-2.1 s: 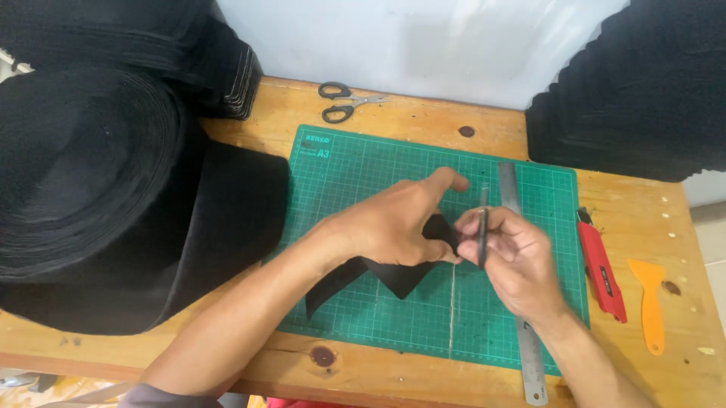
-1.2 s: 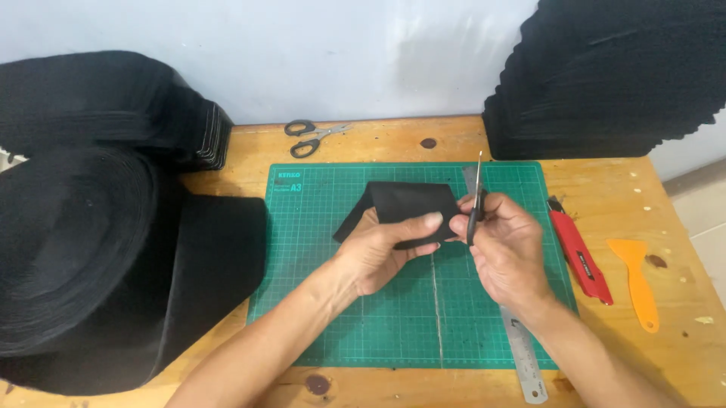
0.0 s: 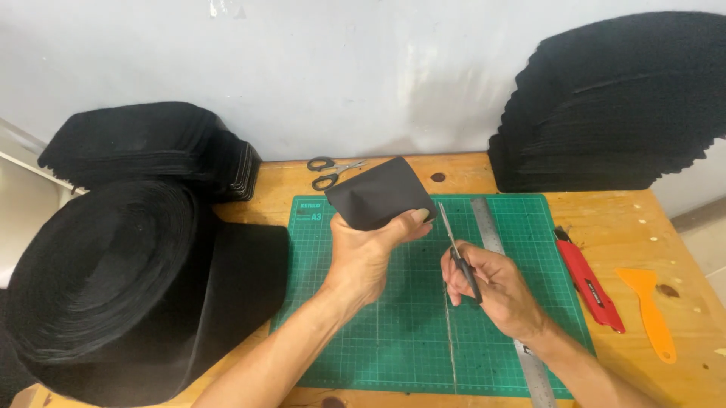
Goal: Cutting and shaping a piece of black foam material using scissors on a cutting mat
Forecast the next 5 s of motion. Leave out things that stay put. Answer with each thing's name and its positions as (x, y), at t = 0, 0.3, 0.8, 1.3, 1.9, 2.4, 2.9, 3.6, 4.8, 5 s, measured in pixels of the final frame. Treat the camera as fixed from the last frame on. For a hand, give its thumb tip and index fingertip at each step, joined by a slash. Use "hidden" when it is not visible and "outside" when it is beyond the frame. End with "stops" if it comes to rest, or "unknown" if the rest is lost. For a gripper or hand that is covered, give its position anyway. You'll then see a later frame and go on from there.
left hand: (421, 213)/(410, 203) (422, 215)/(410, 209) (421, 215)/(412, 212) (423, 217)/(415, 209) (429, 226)/(418, 209) (433, 227)/(421, 211) (429, 225)/(416, 211) (430, 226)/(417, 211) (425, 216)/(407, 202) (430, 220)/(407, 205)
right hand: (452, 278)/(453, 287) (448, 277)/(449, 287) (446, 275)/(454, 291) (456, 277)/(451, 292) (447, 278)/(450, 294) (448, 276)/(452, 296) (447, 276)/(448, 299) (448, 277)/(451, 302) (448, 268)/(443, 286) (438, 270)/(436, 294)

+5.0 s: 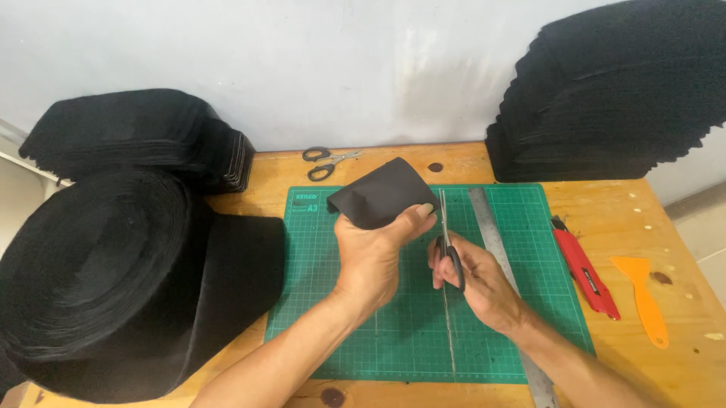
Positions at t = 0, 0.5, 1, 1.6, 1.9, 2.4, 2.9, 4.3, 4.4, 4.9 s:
rectangular black foam piece: (380, 192) (378, 193) (378, 194) (380, 195) (379, 194) (378, 195) (421, 208) (381, 203) (385, 211) (358, 188)
black-handled scissors: (446, 238) (442, 239) (442, 239) (444, 242) (443, 239) (442, 240) (502, 217) (461, 221) (463, 218) (486, 208)
left hand: (431, 210)/(407, 195) (429, 208)/(404, 195) (429, 208)/(405, 195) (429, 208)/(408, 196) (428, 209)/(405, 195) (427, 209)/(405, 196) (468, 248)/(456, 225) (370, 158)/(361, 155) (370, 163)/(359, 158) (324, 142)/(316, 143)
right hand: (439, 261)/(436, 285) (435, 263)/(432, 286) (432, 262)/(434, 286) (437, 264)/(436, 287) (435, 261)/(434, 285) (433, 261)/(434, 282) (472, 238)/(500, 213) (443, 244)/(470, 219) (445, 241)/(472, 219) (460, 224)/(482, 210)

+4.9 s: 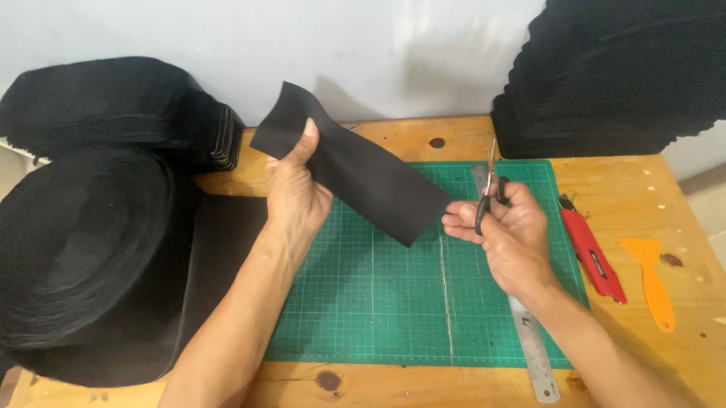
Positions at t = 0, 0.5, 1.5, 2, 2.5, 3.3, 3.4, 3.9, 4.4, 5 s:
rectangular black foam piece: (352, 168) (324, 144) (411, 192) (404, 235) (404, 243) (389, 234) (388, 234) (387, 241) (393, 238) (393, 240)
black-handled scissors: (490, 188) (507, 180) (492, 188) (477, 201) (476, 205) (443, 217) (443, 217) (442, 223) stops
left hand: (314, 117)/(305, 118) (267, 100)/(259, 105) (438, 201)/(417, 137) (427, 201)/(434, 198) (424, 198)/(430, 197) (400, 179)/(410, 194) (398, 179)/(408, 196) (404, 178)/(401, 204) (405, 181)/(412, 196) (408, 183)/(413, 198)
right hand: (462, 206)/(486, 190) (475, 200)/(501, 185) (463, 209)/(498, 183) (456, 220)/(461, 213) (446, 233)/(463, 213) (436, 242)/(442, 250) (437, 243)/(442, 251) (433, 246)/(429, 247) (431, 245)/(440, 256) (436, 247)/(442, 263)

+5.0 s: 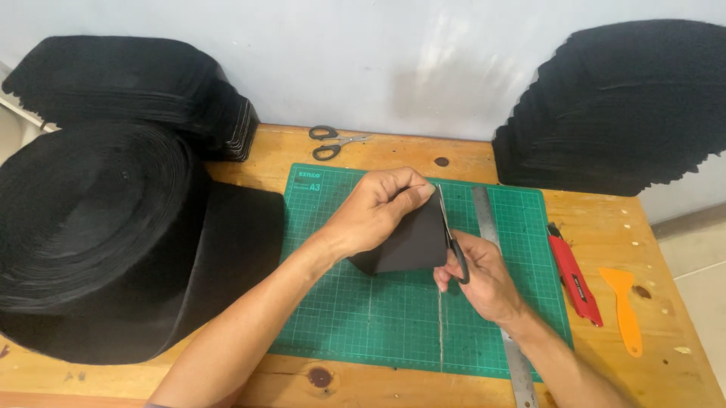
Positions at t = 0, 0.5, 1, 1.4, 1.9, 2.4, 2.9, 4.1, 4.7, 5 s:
rectangular black foam piece: (406, 243) (408, 241) (410, 243) (411, 248) (412, 250) (415, 279) (425, 189) (415, 241) (428, 238) (430, 227)
black-handled scissors: (448, 233) (452, 232) (449, 233) (452, 234) (449, 232) (486, 220) (546, 202) (479, 217) (483, 214) (484, 235)
left hand: (426, 191)/(429, 206) (423, 185)/(428, 202) (428, 192)/(431, 207) (431, 197)/(434, 211) (431, 199)/(433, 215) (456, 248)/(451, 240) (376, 168)/(356, 164) (467, 228)/(463, 197) (449, 214)/(453, 207) (448, 198)/(450, 189)
right hand: (441, 255)/(444, 271) (448, 255)/(449, 271) (437, 253)/(444, 270) (448, 254)/(442, 268) (442, 249)/(442, 267) (461, 248)/(485, 217) (513, 219)/(567, 209) (451, 238)/(481, 220) (453, 234)/(478, 218) (447, 258)/(478, 229)

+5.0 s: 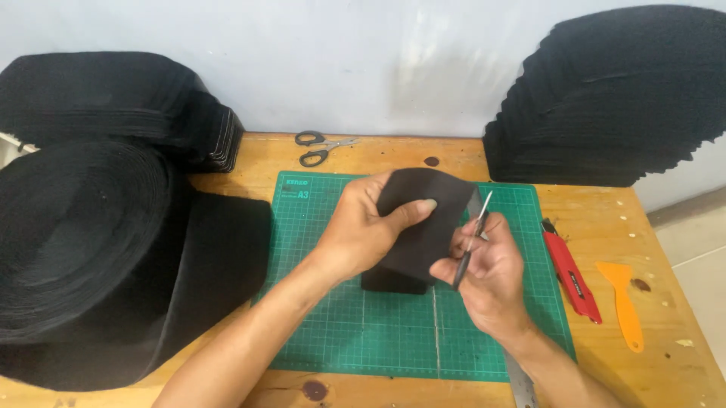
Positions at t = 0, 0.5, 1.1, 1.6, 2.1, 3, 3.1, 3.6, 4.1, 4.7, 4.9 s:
rectangular black foam piece: (417, 232) (400, 241) (420, 233) (426, 218) (408, 247) (398, 239) (400, 241) (402, 245) stops
black-handled scissors: (474, 237) (436, 244) (494, 212) (503, 218) (501, 217) (446, 243) stops
left hand: (433, 203)/(434, 193) (424, 212)/(403, 203) (447, 257)/(418, 194) (462, 253)/(409, 192) (433, 220)/(428, 216) (422, 195)/(406, 186) (424, 197)/(409, 189) (426, 200)/(411, 193) stops
right hand: (438, 262)/(468, 231) (410, 269)/(443, 244) (462, 240)/(486, 218) (466, 240)/(489, 222) (473, 237)/(475, 231) (430, 263)/(442, 277) (427, 260)/(441, 278) (428, 260)/(442, 277) (430, 261)/(445, 278) (431, 264)/(441, 278) (436, 263)/(442, 278)

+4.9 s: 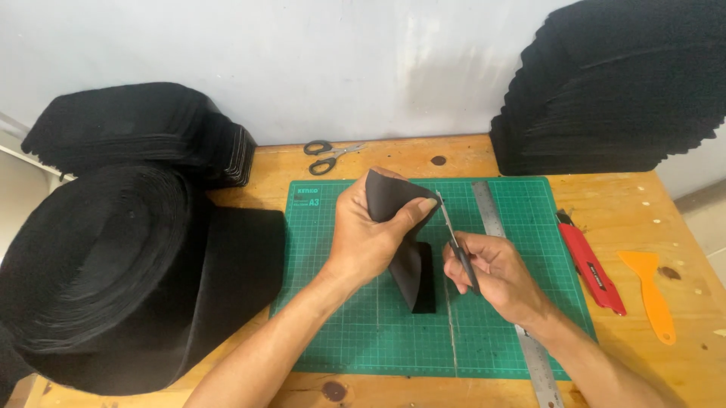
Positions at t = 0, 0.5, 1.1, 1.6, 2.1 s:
rectangular black foam piece: (407, 246) (416, 250) (424, 258) stops
left hand: (429, 200)/(414, 194) (432, 204)/(416, 198) (437, 209)/(418, 206) (441, 210)/(422, 207) (442, 210)/(415, 216)
right hand: (442, 260)/(449, 275) (437, 259)/(445, 273) (436, 261)/(439, 273) (434, 262)/(437, 276) (441, 264)/(422, 254)

